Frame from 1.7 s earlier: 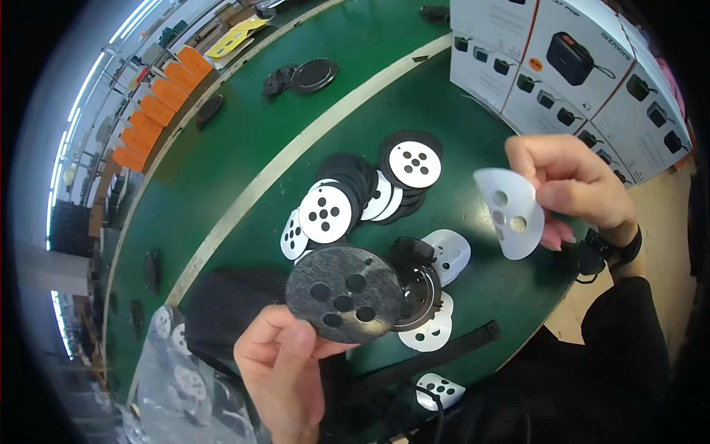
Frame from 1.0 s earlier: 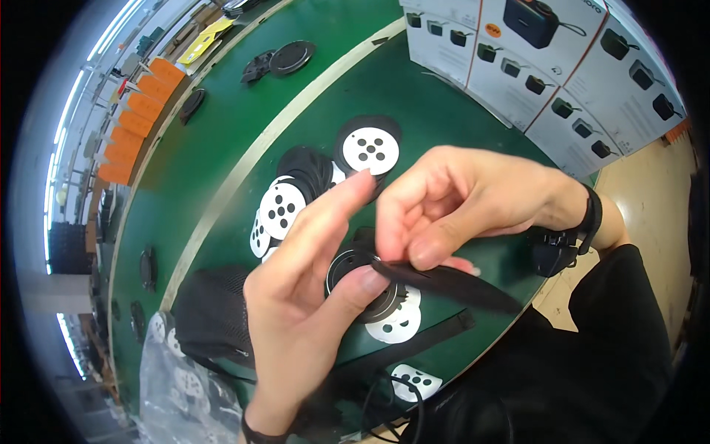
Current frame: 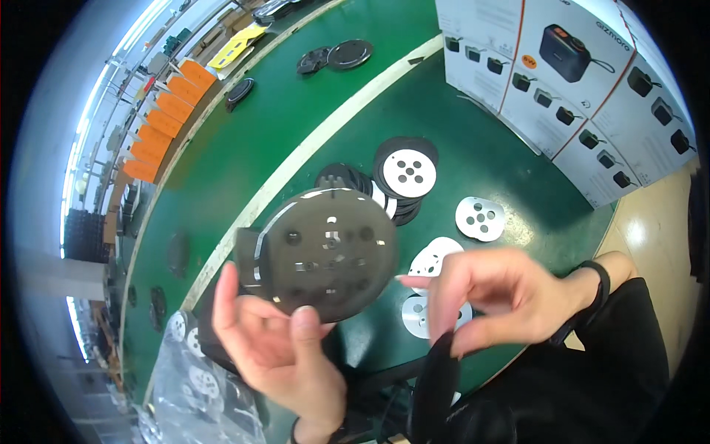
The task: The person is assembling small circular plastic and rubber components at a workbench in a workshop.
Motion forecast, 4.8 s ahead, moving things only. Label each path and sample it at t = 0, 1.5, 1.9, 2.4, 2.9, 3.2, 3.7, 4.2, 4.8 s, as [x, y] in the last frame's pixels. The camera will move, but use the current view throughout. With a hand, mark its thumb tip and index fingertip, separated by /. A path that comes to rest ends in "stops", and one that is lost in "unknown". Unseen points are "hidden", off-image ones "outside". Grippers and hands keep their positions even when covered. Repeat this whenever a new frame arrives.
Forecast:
black rubber pad: [435, 388] [481, 362] [480, 363] [428, 327] [425, 343] [419, 338] [421, 340] [419, 332] [440, 311]
glossy dark round plastic cover: [324, 255] [458, 325] [458, 324] [434, 353] [411, 306] [404, 308] [415, 321] [408, 315] [424, 305]
left hand: [308, 304]/[224, 270] [361, 399]/[345, 367] [357, 430]/[340, 376] [383, 361]/[318, 318] [412, 360]/[358, 313] [415, 355]/[363, 314] [392, 367]/[349, 356] [405, 368]/[357, 358] [400, 365]/[349, 353]
right hand: [454, 348]/[445, 326] [517, 380]/[530, 380] [516, 368]/[522, 347] [490, 348]/[492, 357] [454, 340]/[487, 322] [451, 337]/[485, 320] [455, 345]/[468, 344] [449, 312]/[445, 300] [430, 297]/[457, 256]

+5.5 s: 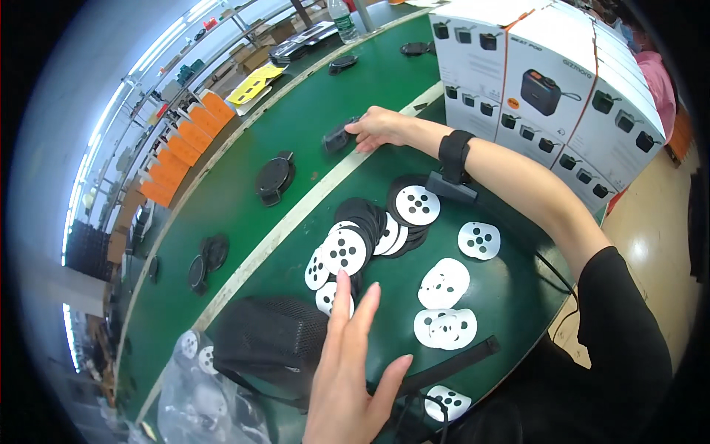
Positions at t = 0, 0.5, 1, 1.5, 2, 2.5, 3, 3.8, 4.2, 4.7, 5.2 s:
black rubber pad: [338, 137] [342, 100] stops
glossy dark round plastic cover: [338, 138] [342, 102] stops
glossy dark round plastic cover: [275, 178] [279, 170] [282, 160] [372, 280] [400, 305] stops
black rubber pad: [417, 204] [417, 204] [417, 204] [417, 204] [417, 204] [410, 210] [314, 313] [329, 321] [326, 327] [326, 325] [333, 329]
white perforated backing paper: [417, 204] [417, 204] [417, 204] [417, 204] [417, 204] [410, 210] [315, 303] [332, 303] [331, 308] [336, 306] [343, 312]
left hand: [398, 362]/[381, 292] [425, 369]/[417, 309] [425, 372]/[414, 316] [375, 359]/[360, 335] [378, 354]/[365, 324] [376, 329]/[346, 285] [321, 358]/[296, 308] [332, 363]/[311, 322] [321, 374]/[293, 323] [333, 368]/[312, 323] [352, 378]/[341, 337]
right hand: [343, 130]/[357, 131] [315, 167]/[292, 160] [293, 159]/[278, 159] [426, 291]/[398, 297] [424, 204]/[407, 175] [416, 206]/[420, 193] [332, 363]/[339, 350] [349, 363]/[360, 355] [348, 371]/[354, 363] [350, 353]/[373, 366] [367, 367]/[368, 367]

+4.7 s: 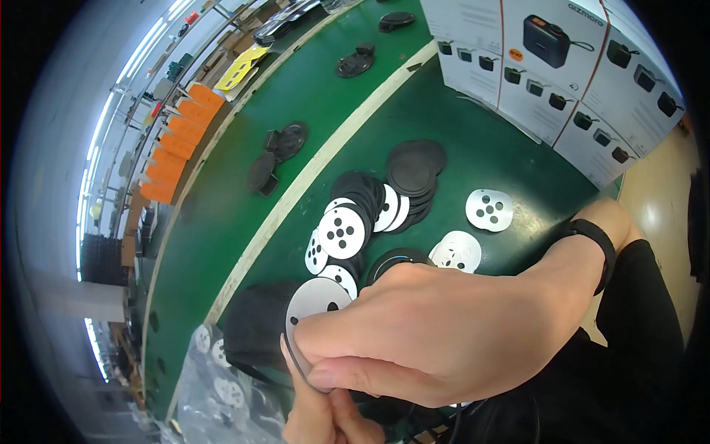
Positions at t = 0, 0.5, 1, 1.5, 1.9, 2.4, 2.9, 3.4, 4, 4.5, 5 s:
glossy dark round plastic cover: [394, 263] [394, 263] [394, 263] [394, 263] [394, 263] [427, 293] [397, 314] [362, 317] [375, 313] [427, 336] [458, 327]
black rubber pad: [314, 324] [323, 328] [361, 301] [391, 286] [484, 206] [502, 259] [481, 375] [451, 391] [419, 388] [462, 381] [482, 371]
white perforated backing paper: [318, 306] [325, 315] [447, 275] [481, 255] [500, 243] stops
left hand: [325, 371]/[297, 325] [343, 383]/[327, 341] [309, 321]/[326, 319] [348, 308]/[357, 281] [402, 296]/[371, 247] [411, 319]/[369, 254] [378, 326]/[375, 287] [402, 379]/[350, 275] [347, 341]/[334, 314] [358, 404]/[296, 347] [386, 363]/[333, 373]
right hand: [331, 364]/[365, 370] [359, 371]/[358, 374] [514, 259]/[491, 284] [458, 311]/[452, 307] [535, 194]/[536, 166] [521, 240]/[514, 229] [497, 347]/[493, 334] [472, 367]/[466, 357] [452, 368]/[461, 351] [491, 320]/[523, 329] [512, 344]/[525, 352]

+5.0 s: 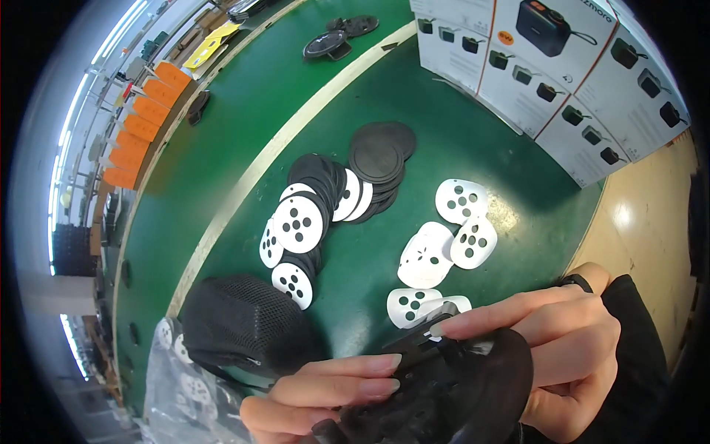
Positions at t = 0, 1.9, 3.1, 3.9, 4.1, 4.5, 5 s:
glossy dark round plastic cover: [427, 361] [348, 337] [357, 329] [363, 321] [364, 318] [335, 352] [257, 112]
black rubber pad: [455, 397] [380, 372] [366, 356] [381, 331] [369, 324] [331, 357] [256, 109]
left hand: [347, 368]/[290, 381] [348, 379]/[276, 322] [359, 384]/[303, 335] [360, 365]/[307, 323] [354, 356]/[318, 301] [304, 370]/[263, 292] [258, 367]/[165, 293]
right hand: [491, 370]/[507, 383] [434, 357]/[464, 341] [425, 345]/[451, 327] [396, 309]/[420, 314] [409, 289]/[418, 244] [367, 339]/[402, 319] [278, 112]/[293, 110]

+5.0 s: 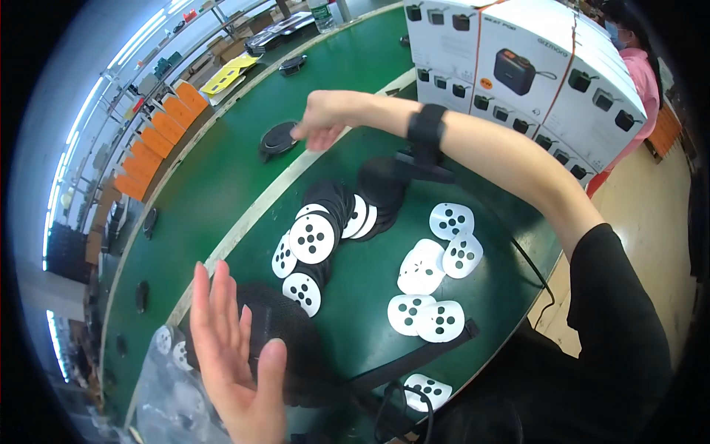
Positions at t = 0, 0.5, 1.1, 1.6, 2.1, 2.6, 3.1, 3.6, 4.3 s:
glossy dark round plastic cover: [281, 139] [348, 72] stops
black rubber pad: [281, 137] [348, 71] stops
black rubber pad: [380, 181] [380, 180] [293, 303] [298, 315] [311, 303] [305, 305] [319, 307] [277, 299] hidden
left hand: [278, 334]/[196, 269] [309, 331]/[267, 264] [295, 341]/[279, 293] [306, 347]/[275, 292] [315, 341]/[270, 301] [325, 340]/[285, 285] [321, 337]/[278, 301] [235, 321]/[255, 308] [323, 348]/[300, 344]
right hand: [295, 143]/[307, 142] [386, 176]/[378, 158] [302, 307]/[316, 300] [305, 328]/[322, 321] [323, 337]/[334, 328] [331, 346]/[340, 332] [345, 345]/[365, 338] [397, 268]/[417, 272] [359, 347]/[357, 336]

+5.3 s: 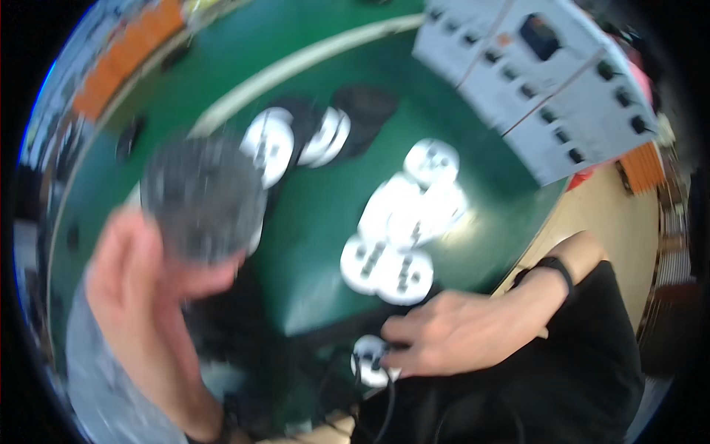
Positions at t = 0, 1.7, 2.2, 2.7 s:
black cable: [361, 388] [361, 388] [278, 354] [250, 331]
right hand: [426, 362]/[409, 354] [427, 320]/[359, 337] [284, 351]/[272, 336] [255, 352]/[267, 343]

